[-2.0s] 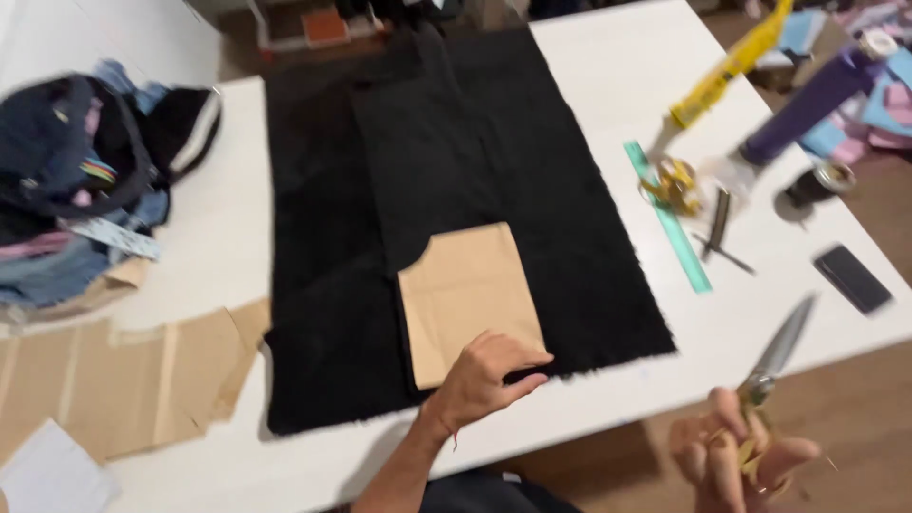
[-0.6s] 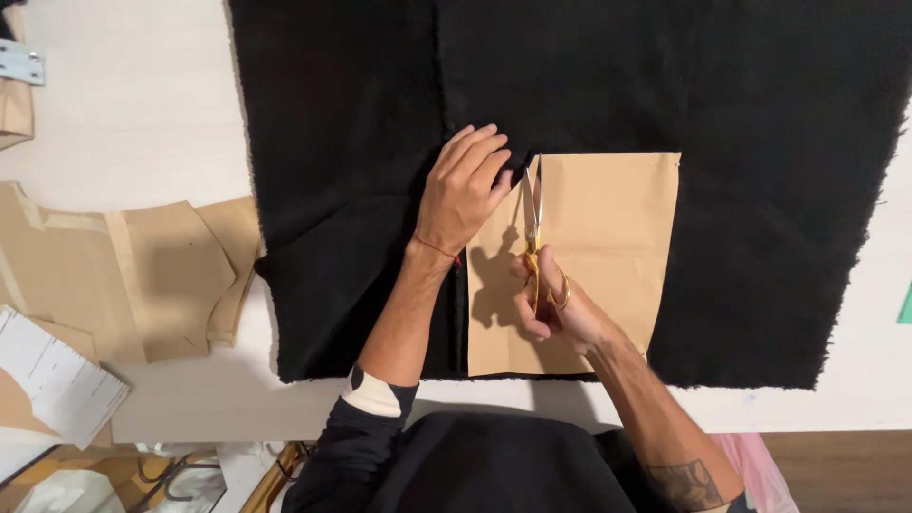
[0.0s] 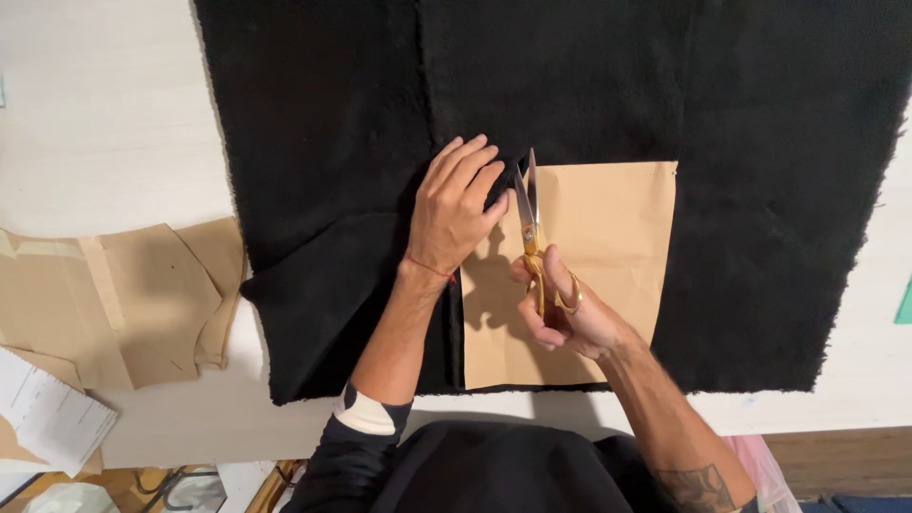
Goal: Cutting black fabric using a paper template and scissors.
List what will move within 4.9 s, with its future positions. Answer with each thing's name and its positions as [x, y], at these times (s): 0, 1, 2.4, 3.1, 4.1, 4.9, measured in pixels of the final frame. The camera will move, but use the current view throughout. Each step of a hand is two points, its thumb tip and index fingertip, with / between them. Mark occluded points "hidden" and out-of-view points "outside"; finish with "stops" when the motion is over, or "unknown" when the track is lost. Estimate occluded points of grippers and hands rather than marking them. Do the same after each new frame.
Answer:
gold-handled scissors: [532, 245] [522, 214] outside outside outside [909, 66]
left hand: [507, 189]/[499, 163] [497, 183]/[497, 165] [575, 267]/[556, 191] [609, 309]/[599, 235] [800, 226]/[743, 177] [746, 131]/[724, 119]
right hand: [561, 248]/[521, 285] [511, 234]/[496, 251] outside outside outside outside

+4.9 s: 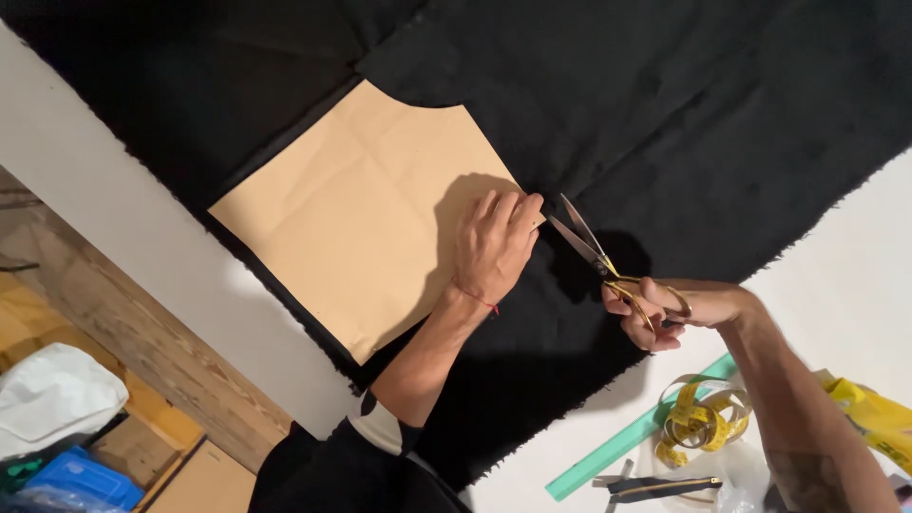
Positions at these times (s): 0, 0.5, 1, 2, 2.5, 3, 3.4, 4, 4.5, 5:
gold-handled scissors: [606, 268] [597, 244] [615, 261] [592, 248] [589, 245] [583, 239] [579, 236] [589, 250] [573, 231] [572, 229]
tan paper template: [373, 217] [373, 217] [372, 222] [371, 218] [373, 217] [372, 224] [376, 228] [373, 227] [371, 232] [375, 236]
left hand: [536, 224]/[536, 199] [552, 215]/[549, 208] [551, 216]/[552, 210] [553, 224]/[551, 216] [553, 221]/[554, 216] [552, 224]/[553, 218] [557, 227]/[554, 224] stops
right hand: [656, 277]/[629, 315] [616, 271]/[608, 292] [642, 279]/[629, 304] [606, 273]/[605, 293] [608, 274]/[602, 289] [602, 265]/[595, 282] [599, 262]/[591, 280] [621, 268]/[604, 294] [596, 255]/[585, 276] [588, 252]/[579, 273]

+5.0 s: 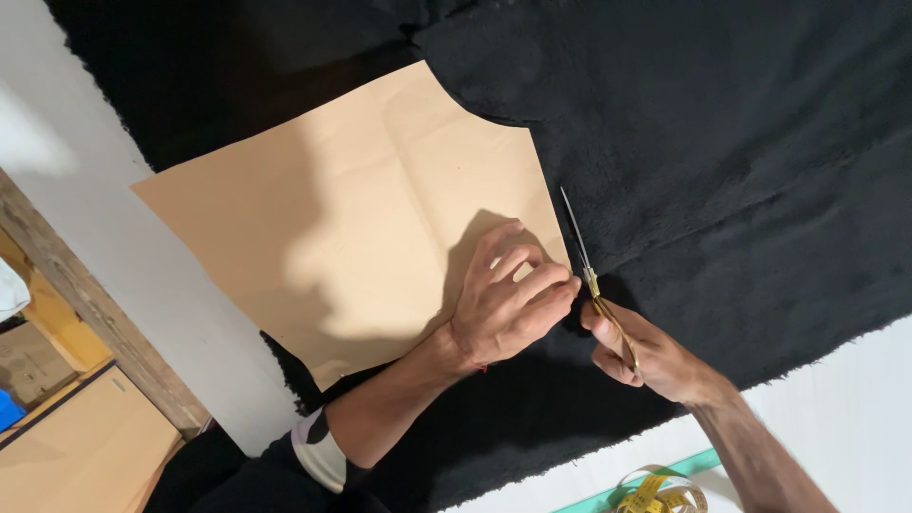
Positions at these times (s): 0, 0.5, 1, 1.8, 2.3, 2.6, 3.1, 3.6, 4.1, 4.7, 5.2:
gold-handled scissors: [593, 284] [590, 277] [591, 273] [587, 258] [585, 250] [581, 244] [581, 235] [579, 231] [575, 221] [613, 286] [649, 276]
tan paper template: [365, 221] [370, 224] [373, 235] [378, 242] [380, 252] [379, 257] [382, 260] [390, 271] [394, 275] [355, 256] [295, 151]
left hand: [575, 288]/[573, 284] [574, 293]/[570, 292] [573, 299]/[564, 304] [558, 307]/[559, 303] [559, 310]/[564, 302] [556, 315]/[560, 307] [558, 317]/[559, 314] [559, 326]/[556, 327] [559, 328]/[555, 330] [523, 319]/[520, 307] [469, 224]/[448, 206]
right hand: [603, 320]/[584, 334] [597, 308]/[578, 328] [594, 308]/[576, 324] [592, 292]/[577, 318] [589, 286]/[575, 311] [584, 280]/[572, 304] [579, 272]/[567, 293] [580, 267]/[569, 291] [576, 259]/[571, 281] [619, 346]/[609, 353] [587, 304]/[594, 317]

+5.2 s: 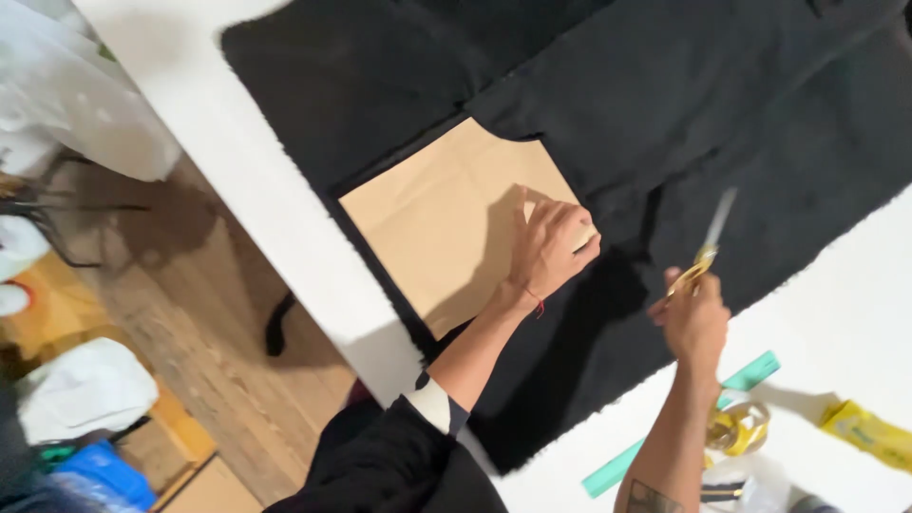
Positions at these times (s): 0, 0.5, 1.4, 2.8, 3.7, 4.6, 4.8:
gold-handled scissors: [704, 258] [663, 287] [639, 307] stops
tan paper template: [459, 221] [482, 191] [482, 191] [482, 191] [468, 186] [357, 30] [357, 30]
left hand: [596, 234]/[582, 225] [420, 158]/[417, 116] [438, 195]/[468, 142] [443, 279]/[484, 235] [408, 130]/[420, 90] [436, 166]/[451, 112] [442, 171]/[455, 106]
right hand: [679, 276]/[684, 287] [612, 290]/[626, 279] [608, 220]/[601, 223] [520, 335]/[518, 338] [506, 278]/[523, 270] [508, 258]/[519, 243] [505, 265]/[528, 248]

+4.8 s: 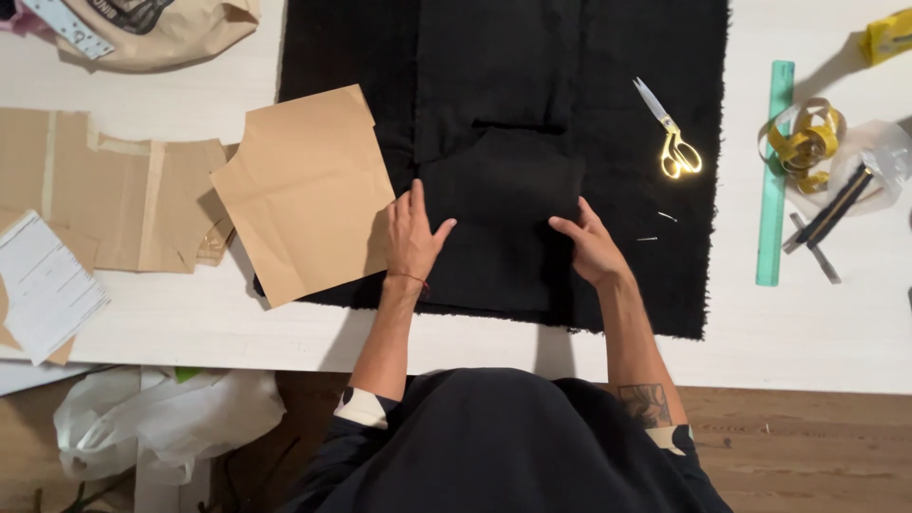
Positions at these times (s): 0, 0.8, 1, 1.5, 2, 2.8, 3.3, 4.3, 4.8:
tan paper template: [305, 194] [305, 194] [305, 194] [305, 194] [305, 194] [330, 186] [340, 235] [515, 226] [497, 192]
small black fabric piece: [502, 225] [737, 317] [864, 374] [846, 361] [856, 362] [791, 337] stops
left hand: [452, 220]/[413, 181] [622, 309]/[639, 277] [756, 376]/[768, 355] [773, 347]/[750, 324] [626, 305]/[616, 286] [273, 194]/[233, 165] [297, 246]/[276, 181] [389, 323]/[440, 249] [450, 175]/[449, 145]
right hand: [555, 219]/[554, 193] [798, 350]/[849, 302] outside [905, 330]/outside [837, 315]/[866, 307] [514, 139]/[540, 92] [467, 150]/[460, 143] [591, 195]/[607, 198] [554, 145]/[560, 138]

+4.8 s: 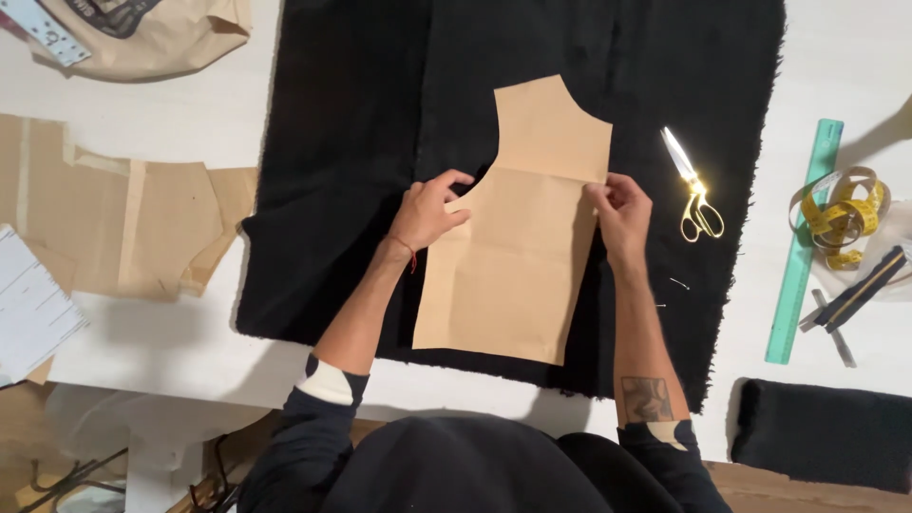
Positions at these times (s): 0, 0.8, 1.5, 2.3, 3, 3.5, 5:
tan paper template: [520, 228] [530, 209] [530, 197] [525, 193] [518, 205] stops
left hand: [471, 214]/[472, 179] [518, 168]/[504, 135] [507, 121]/[493, 97] [509, 121]/[497, 89] [570, 148]/[562, 95] [572, 157]/[561, 98] [579, 153]/[555, 82]
right hand: [590, 185]/[597, 175] [588, 180]/[616, 190] [571, 223]/[599, 211] [540, 198]/[565, 154] [543, 198]/[567, 156] [619, 199]/[630, 179] [564, 63]/[561, 52]

